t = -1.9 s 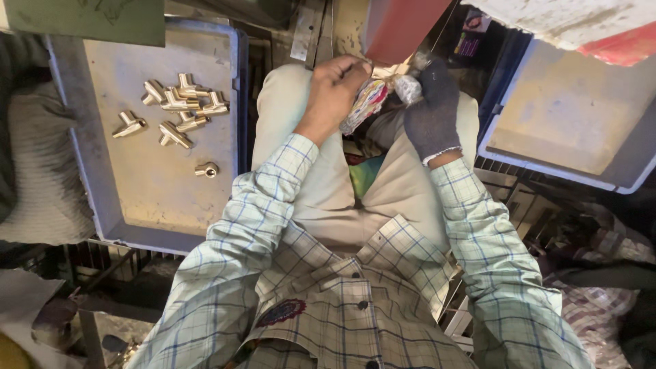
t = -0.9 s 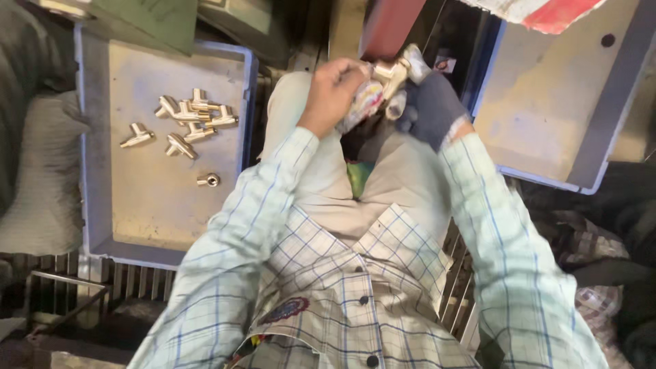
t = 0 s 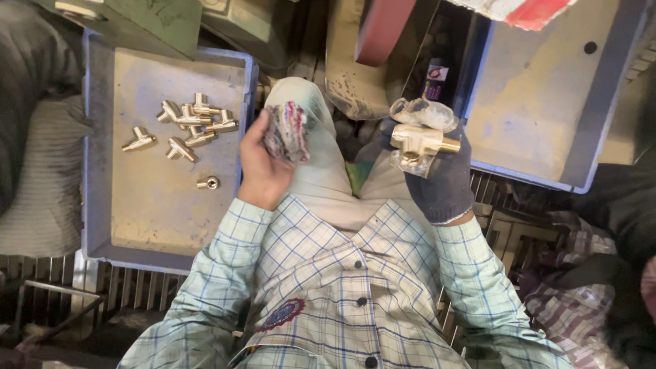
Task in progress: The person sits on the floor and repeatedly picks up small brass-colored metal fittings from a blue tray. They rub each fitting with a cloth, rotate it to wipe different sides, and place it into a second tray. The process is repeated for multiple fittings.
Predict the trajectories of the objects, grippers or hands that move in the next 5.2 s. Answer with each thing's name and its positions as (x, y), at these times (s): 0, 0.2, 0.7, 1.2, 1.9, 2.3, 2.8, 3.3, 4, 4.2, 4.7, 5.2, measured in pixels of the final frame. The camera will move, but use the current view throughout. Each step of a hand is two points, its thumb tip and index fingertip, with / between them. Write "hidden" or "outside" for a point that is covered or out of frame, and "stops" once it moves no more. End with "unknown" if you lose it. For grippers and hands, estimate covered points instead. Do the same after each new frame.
multicolored cloth rag: (288, 131) (302, 138) (327, 145) (343, 157) (217, 156) (210, 139) (337, 114) (370, 146) (369, 144) (369, 143) (359, 146) (356, 144)
brass tee fitting: (421, 142) (416, 132) (397, 135) (368, 147) (200, 131) (200, 113) (203, 94) stops
left hand: (264, 114)/(282, 107) (288, 123)/(300, 117) (305, 132)/(323, 122) (338, 141)/(353, 128) (184, 142)/(204, 134) (181, 133)/(188, 128) (316, 84)/(331, 90) (370, 116)/(375, 122) (372, 116)/(376, 118) (368, 117)/(373, 116) (361, 118)/(368, 120) (358, 119)/(367, 119)
right hand: (400, 140)/(412, 114) (374, 148)/(382, 130) (388, 136)/(397, 106) (371, 150)/(366, 114) (340, 160)/(344, 126) (349, 146)/(347, 129) (387, 125)/(368, 117) (382, 117)/(364, 116) (388, 126)/(377, 117) (388, 129)/(378, 121) (381, 137)/(370, 130) (375, 134)/(365, 131)

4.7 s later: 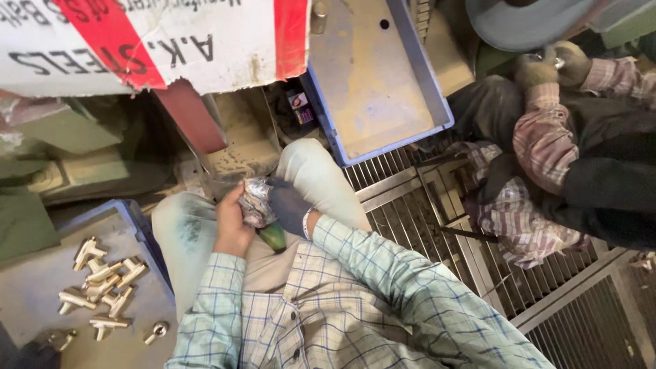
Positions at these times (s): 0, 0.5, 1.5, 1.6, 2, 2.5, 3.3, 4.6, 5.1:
multicolored cloth rag: (255, 205) (250, 207) (255, 200) (260, 197) (261, 204) (263, 207) (262, 211) (231, 243) (247, 239)
brass tee fitting: hidden (375, 93) (375, 93) (375, 93) (377, 98) (368, 104) (344, 122) (217, 239) (243, 217)
left hand: (241, 183)/(249, 179) (238, 186)/(246, 181) (232, 178)/(250, 180) (239, 180)/(254, 180) (248, 185)/(257, 186) (254, 187)/(261, 189) (251, 190)/(257, 190) (204, 229)/(227, 220) (232, 216)/(238, 208)
right hand: (261, 193)/(250, 192) (257, 192)/(249, 193) (299, 128)/(299, 118) (319, 110)/(318, 98) (378, 103)/(379, 94) (366, 120)/(368, 108) (345, 129)/(340, 113) (239, 239)/(223, 206) (265, 212)/(252, 189)

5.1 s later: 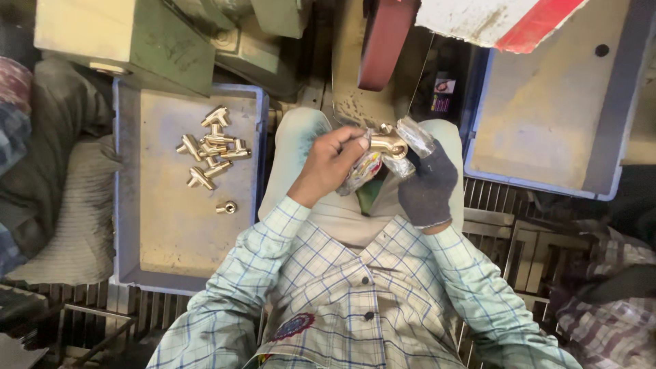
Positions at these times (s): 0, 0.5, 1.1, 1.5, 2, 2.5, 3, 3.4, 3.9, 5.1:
multicolored cloth rag: (362, 170) (362, 124) (355, 117) (354, 116) (344, 148) (361, 147) (356, 120) (355, 119) (355, 117) (352, 184)
brass tee fitting: (388, 145) (383, 93) (374, 89) (373, 91) (370, 134) (384, 124) (376, 89) (369, 85) (371, 91) (387, 165)
left hand: (364, 143)/(369, 140) (362, 98)/(367, 103) (353, 91)/(360, 92) (354, 92)/(360, 94) (356, 138)/(355, 122) (360, 121)/(366, 122) (355, 92)/(358, 98) (354, 90)/(359, 95) (355, 89)/(357, 100) (355, 180)/(352, 162)
right hand: (398, 154)/(405, 125) (388, 106)/(394, 83) (386, 94)/(389, 83) (388, 87)/(381, 90) (394, 120)/(391, 113) (400, 143)/(397, 111) (378, 97)/(386, 79) (382, 91)/(388, 75) (383, 116)/(384, 108) (398, 157)/(408, 140)

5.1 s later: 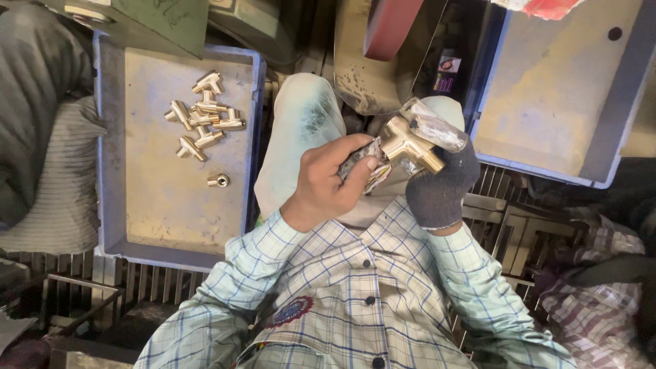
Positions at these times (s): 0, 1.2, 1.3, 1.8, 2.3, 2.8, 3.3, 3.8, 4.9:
multicolored cloth rag: (367, 164) (347, 131) (350, 122) (360, 130) (366, 122) (364, 96) (364, 94) (361, 95) (349, 155)
brass tee fitting: (408, 145) (377, 144) (379, 137) (390, 116) (400, 92) (393, 59) (388, 54) (388, 62) (399, 137)
left hand: (370, 160)/(368, 140) (368, 158)/(364, 125) (369, 148)/(366, 116) (366, 113)/(373, 111) (371, 93)/(381, 91) (370, 65)/(371, 78) (365, 60)/(368, 70) (365, 68)/(371, 76) (335, 129)/(353, 121)
right hand: (415, 137)/(428, 118) (365, 192)/(393, 120) (364, 185)/(395, 109) (378, 159)/(412, 96) (380, 148)/(416, 72) (389, 94)/(406, 45) (397, 69)/(399, 63) (412, 45)/(399, 79) (410, 139)/(413, 120)

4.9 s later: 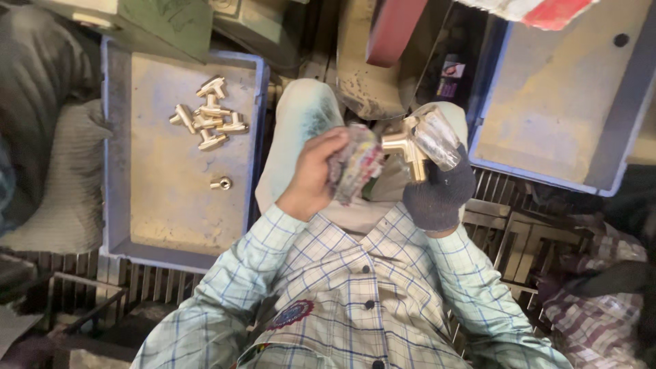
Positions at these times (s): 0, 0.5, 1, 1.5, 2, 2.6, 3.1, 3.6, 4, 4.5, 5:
multicolored cloth rag: (356, 162) (373, 134) (372, 102) (368, 122) (316, 131) (236, 159) (243, 130) (314, 96) (312, 89) (318, 88) (305, 91)
brass tee fitting: (407, 147) (403, 115) (396, 79) (403, 100) (369, 132) (223, 139) (239, 107) (232, 82) stops
brass tee fitting: hidden hidden hidden hidden hidden (535, 127) (535, 127) (535, 127) (535, 127) (508, 113) (563, 126)
left hand: (343, 136)/(361, 129) (379, 105)/(383, 110) (374, 71)/(379, 77) (378, 92)/(383, 95) (297, 111)/(314, 103) (215, 140)/(221, 135) (229, 122)/(233, 119) (304, 89)/(306, 82) (306, 74)/(310, 72) (311, 70)/(316, 68) (284, 76)/(304, 68)
right hand: (417, 148)/(421, 130) (405, 117)/(416, 93) (398, 82)/(407, 58) (416, 101)/(412, 71) (371, 139)/(377, 91) (387, 133)/(376, 125) (388, 129)/(379, 119) (452, 113)/(443, 96) (514, 122)/(522, 114) (507, 122)/(512, 113) (581, 136)/(558, 118)

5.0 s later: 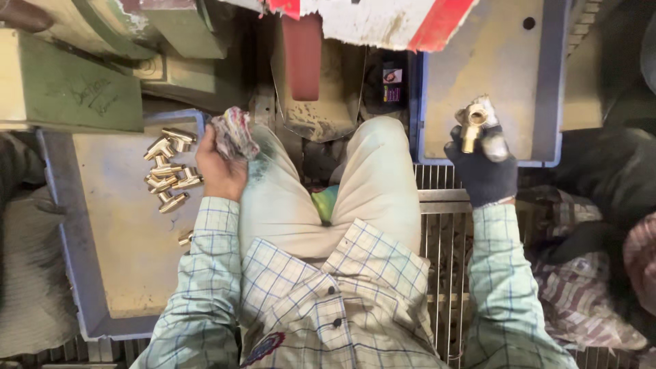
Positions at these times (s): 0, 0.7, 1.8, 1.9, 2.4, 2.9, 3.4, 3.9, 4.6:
multicolored cloth rag: (236, 134) (288, 210) (299, 136) (300, 136) (295, 136) (278, 177) (296, 149) (295, 139) (291, 136)
brass tee fitting: (475, 122) (302, 183) (306, 105) (305, 107) (307, 112) (299, 167) (307, 121) (307, 106) (300, 110)
left hand: (210, 125)/(229, 113) (276, 181)/(294, 176) (293, 109)/(299, 113) (293, 110)/(300, 113) (290, 108)/(297, 113) (288, 171)/(287, 151) (292, 119)/(299, 126) (287, 110)/(293, 111) (286, 109)/(295, 111)
right hand: (492, 129)/(471, 114) (307, 200)/(304, 165) (319, 111)/(318, 96) (319, 108)/(320, 95) (325, 106)/(324, 105) (321, 164)/(307, 143) (318, 128)/(314, 104) (314, 112)/(316, 95) (320, 117)/(315, 93)

